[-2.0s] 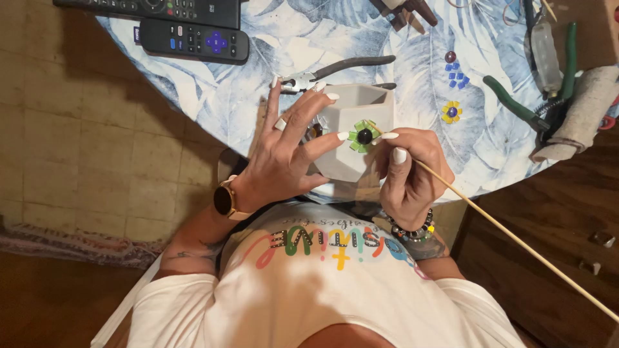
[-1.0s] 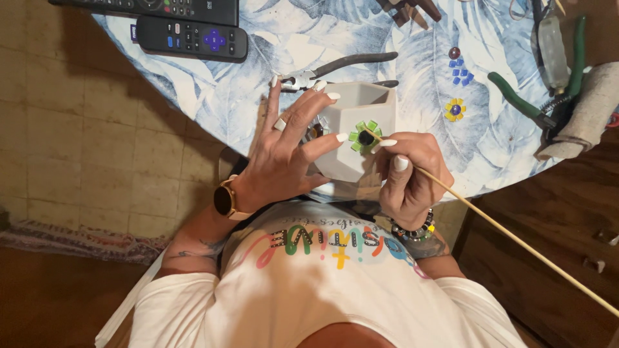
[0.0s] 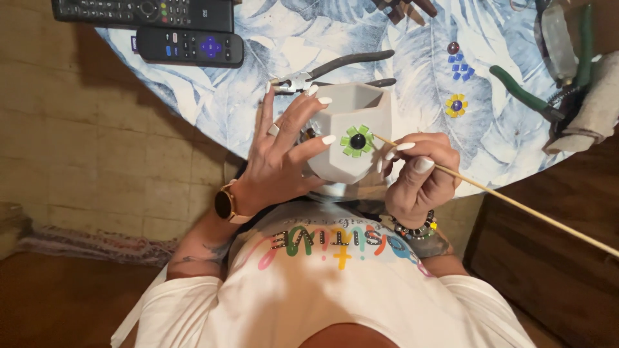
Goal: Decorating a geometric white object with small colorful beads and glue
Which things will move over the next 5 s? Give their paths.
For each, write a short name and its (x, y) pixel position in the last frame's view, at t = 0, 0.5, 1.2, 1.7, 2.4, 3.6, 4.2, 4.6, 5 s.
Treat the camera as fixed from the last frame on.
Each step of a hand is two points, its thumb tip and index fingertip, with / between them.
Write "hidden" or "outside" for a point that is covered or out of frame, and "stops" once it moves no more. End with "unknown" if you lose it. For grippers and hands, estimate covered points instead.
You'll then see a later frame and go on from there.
long wooden skewer: (497, 194) (504, 200) (495, 230) (488, 230) (483, 231) (499, 212) (491, 214) stops
left hand: (344, 174)/(328, 139) (346, 186)/(329, 145) (341, 169)/(329, 141) (345, 171)/(324, 143) (337, 175)/(325, 144) (336, 173)/(326, 141) (345, 173)/(324, 140) stops
right hand: (429, 162)/(408, 148) (421, 167)/(400, 158) (398, 174)/(384, 165) (395, 173)/(381, 166) (390, 177)/(376, 170) (417, 154)/(396, 144) (405, 159)/(386, 148) stops

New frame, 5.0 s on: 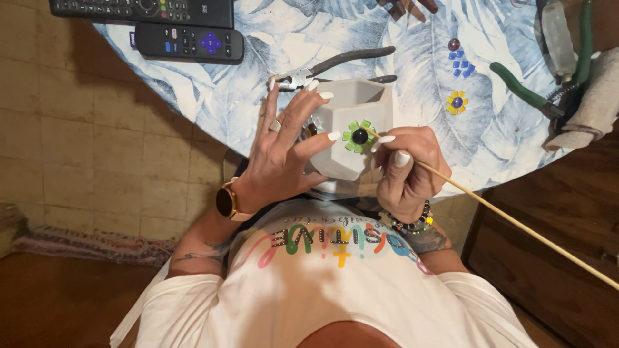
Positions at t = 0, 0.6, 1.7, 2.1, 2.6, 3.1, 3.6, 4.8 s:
long wooden skewer: (495, 209) (502, 205) (502, 208) (498, 211) (494, 221) (498, 210) (495, 210) (540, 197)
left hand: (349, 170)/(327, 139) (341, 162)/(331, 138) (339, 171)/(328, 131) (339, 167)/(326, 130) (339, 160)/(326, 132) (344, 164)/(329, 132) (342, 161)/(327, 133) (356, 172)/(338, 119)
right hand: (407, 152)/(388, 142) (418, 154)/(400, 146) (420, 164)/(396, 158) (412, 163)/(394, 156) (406, 173)/(390, 163) (413, 171)/(394, 166) (408, 170)/(393, 163) (449, 168)/(423, 155)

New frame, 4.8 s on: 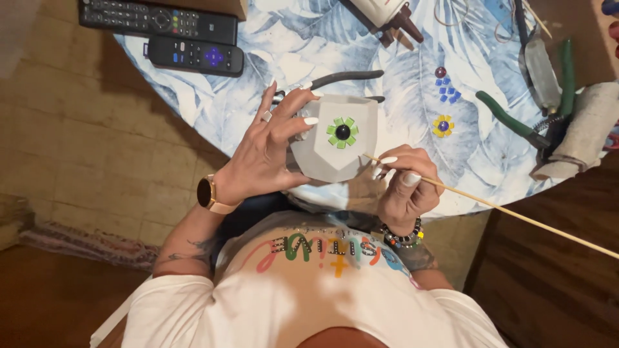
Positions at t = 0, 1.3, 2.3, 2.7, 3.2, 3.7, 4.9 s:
white geometric pot with bead flowers: (336, 137) (327, 155) (333, 144) (329, 143) (324, 140) (322, 147) (327, 152)
long wooden skewer: (495, 206) (530, 129) (493, 106) (493, 98) (479, 99) (470, 98) (465, 121)
left hand: (332, 177)/(310, 122) (326, 190)/(304, 138) (315, 174)/(310, 127) (314, 173)/(306, 129) (310, 171)/(292, 122) (316, 179)/(291, 128) (320, 181)/(301, 136)
right hand: (412, 175)/(392, 163) (438, 170)/(428, 182) (464, 169)/(464, 189) (465, 168)/(466, 186) (461, 166)/(464, 183) (458, 165)/(466, 180) (323, 201)/(401, 117)

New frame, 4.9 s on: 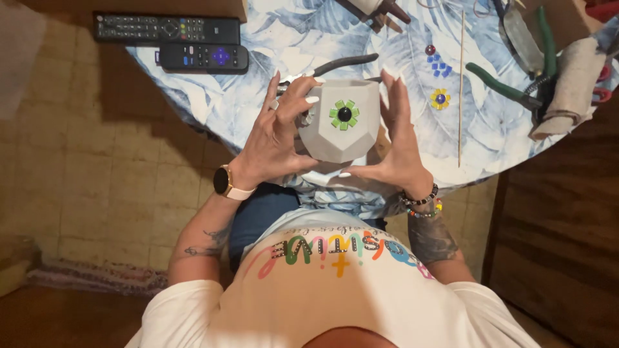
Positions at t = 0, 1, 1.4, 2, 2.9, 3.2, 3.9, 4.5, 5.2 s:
white geometric pot with bead flowers: (339, 120) (350, 118) (354, 114) (365, 117) (359, 121) (348, 126) (346, 129) (338, 124) (342, 124)
left hand: (334, 153)/(315, 103) (330, 172)/(287, 139) (340, 172)/(304, 119) (348, 180)/(316, 122) (342, 175)/(311, 116) (339, 178)/(319, 112) (341, 169)/(335, 108) (320, 160)/(312, 105) (329, 160)/(327, 106)
right hand: (340, 171)/(404, 76) (352, 158)/(393, 82) (350, 158)/(402, 88) (361, 167)/(413, 86) (357, 161)/(401, 89) (352, 165)/(394, 91) (346, 165)/(394, 94) (452, 121)/(468, 113) (463, 135)/(468, 136)

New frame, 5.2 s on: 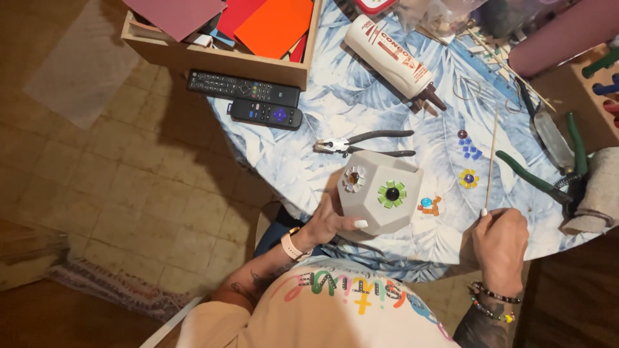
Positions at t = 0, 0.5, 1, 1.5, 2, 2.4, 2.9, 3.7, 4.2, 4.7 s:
long wooden skewer: (491, 166) (561, 135) (527, 218) (521, 239) (519, 252) (509, 248) (506, 240) (527, 242) (520, 239) (531, 230)
left hand: (363, 221)/(367, 173) (364, 221)/(363, 169) (376, 225)/(368, 176) (380, 229)/(370, 178) (376, 226)/(367, 176) (375, 226)/(368, 171) (375, 229)/(369, 175) (375, 224)/(376, 175) (377, 227)/(373, 179) (374, 223)/(376, 177)
right hand: (490, 217)/(495, 219) (503, 204)/(513, 200) (454, 207)/(438, 204) (440, 227)/(432, 224) (433, 231)/(419, 221) (426, 230)/(413, 220) (437, 232)/(420, 220) (438, 227)/(422, 218) (438, 226)/(423, 218) (451, 223)/(431, 212)

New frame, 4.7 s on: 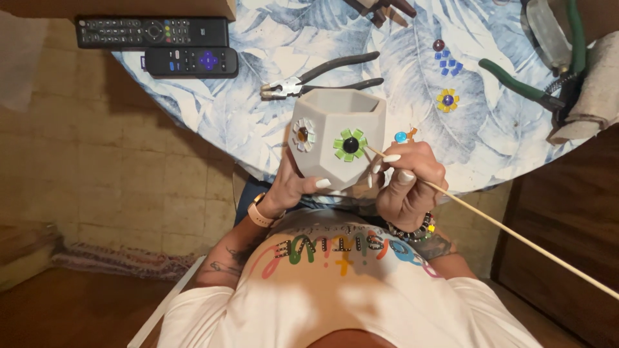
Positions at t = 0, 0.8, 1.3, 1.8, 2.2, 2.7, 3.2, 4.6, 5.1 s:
long wooden skewer: (493, 222) (490, 238) (491, 226) (490, 217) (492, 218) (491, 227) (489, 229) (487, 213) (488, 207)
right hand: (413, 173)/(391, 160) (398, 171)/(383, 160) (407, 171)/(388, 158) (407, 165)/(390, 157) (407, 166)/(389, 158) (407, 172)/(390, 162) (406, 172)/(387, 161) (401, 161)/(385, 153) (411, 164)/(389, 156)

